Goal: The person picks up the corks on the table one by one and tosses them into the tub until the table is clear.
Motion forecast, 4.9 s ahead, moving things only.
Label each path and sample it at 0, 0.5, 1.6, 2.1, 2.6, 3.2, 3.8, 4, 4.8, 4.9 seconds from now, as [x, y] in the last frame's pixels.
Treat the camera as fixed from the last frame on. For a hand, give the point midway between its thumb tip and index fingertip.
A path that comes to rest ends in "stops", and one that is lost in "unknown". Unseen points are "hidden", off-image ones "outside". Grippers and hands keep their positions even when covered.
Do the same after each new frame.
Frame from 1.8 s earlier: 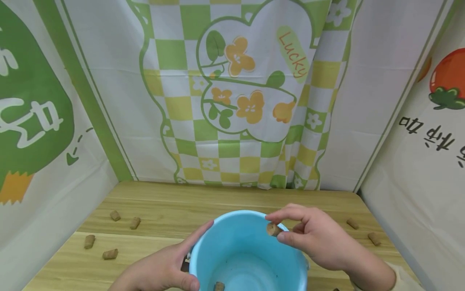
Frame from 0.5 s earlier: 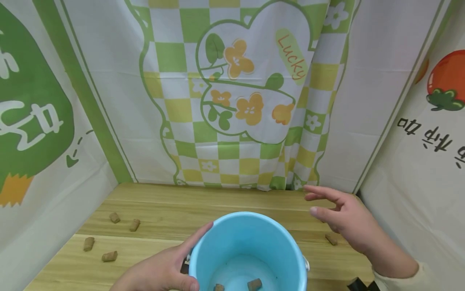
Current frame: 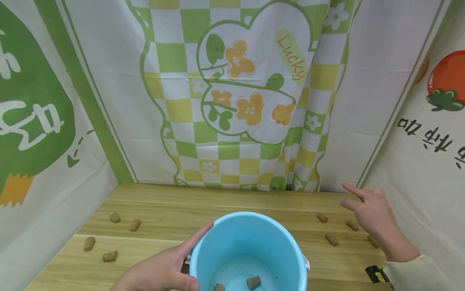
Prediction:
right hand: [333, 188] [352, 196] [369, 216] unknown

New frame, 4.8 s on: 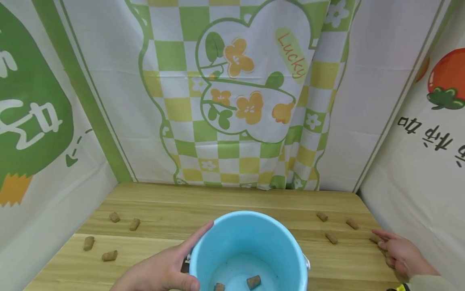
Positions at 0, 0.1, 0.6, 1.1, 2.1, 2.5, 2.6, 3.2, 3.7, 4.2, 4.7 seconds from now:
brown cork: [376, 238] [376, 238] [377, 238] [376, 237] [372, 222] [362, 214] [360, 211] [342, 203] [322, 200] [299, 207] [282, 213]
right hand: [362, 235] [364, 235] [363, 235] [368, 232] [365, 215] [356, 207] [353, 205] [334, 197] [314, 195] [293, 202] [277, 209]

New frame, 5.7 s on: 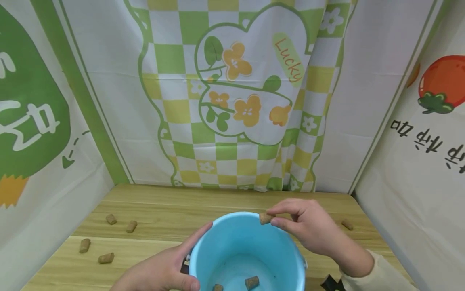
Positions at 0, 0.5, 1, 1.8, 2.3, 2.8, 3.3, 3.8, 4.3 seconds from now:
brown cork: [266, 218] [224, 280] stops
right hand: [261, 216] [257, 219] [269, 213] [329, 187] [348, 205] [352, 221] [349, 223] [344, 223] [341, 222]

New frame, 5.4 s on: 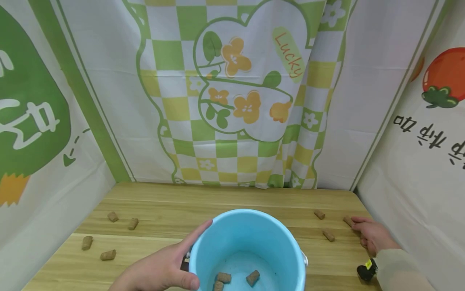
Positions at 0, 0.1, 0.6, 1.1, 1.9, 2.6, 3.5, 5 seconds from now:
brown cork: [349, 221] [349, 221] [349, 221] [348, 223] [350, 222] [357, 220] [324, 199] [274, 229]
right hand: [343, 221] [343, 221] [343, 220] [343, 222] [342, 220] [347, 217] [315, 195] [266, 227]

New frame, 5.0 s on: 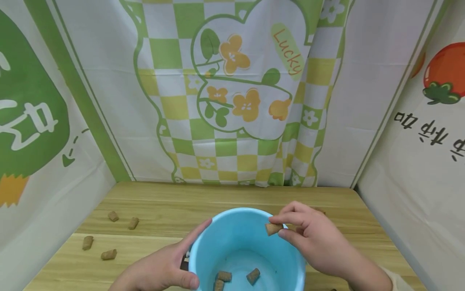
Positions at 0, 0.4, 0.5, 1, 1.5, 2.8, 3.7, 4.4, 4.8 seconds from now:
brown cork: [273, 228] [269, 232] [269, 233] [266, 235] [231, 288] stops
right hand: [265, 227] [261, 232] [261, 233] [258, 235] [256, 233] [313, 180] [331, 194] [331, 218] [326, 222]

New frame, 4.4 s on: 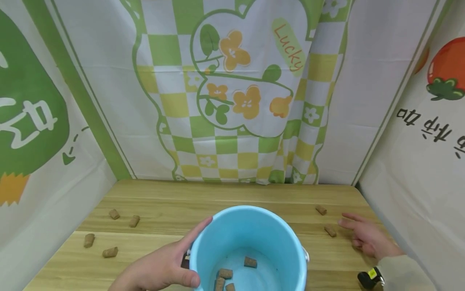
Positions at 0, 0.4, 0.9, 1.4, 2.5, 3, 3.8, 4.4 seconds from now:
brown cork: [330, 231] [330, 231] [330, 231] [329, 230] [331, 230] [337, 229] [325, 215] [316, 210]
right hand: [332, 216] [328, 220] [321, 220] [318, 223] [320, 227] [324, 224] [316, 208] [310, 202]

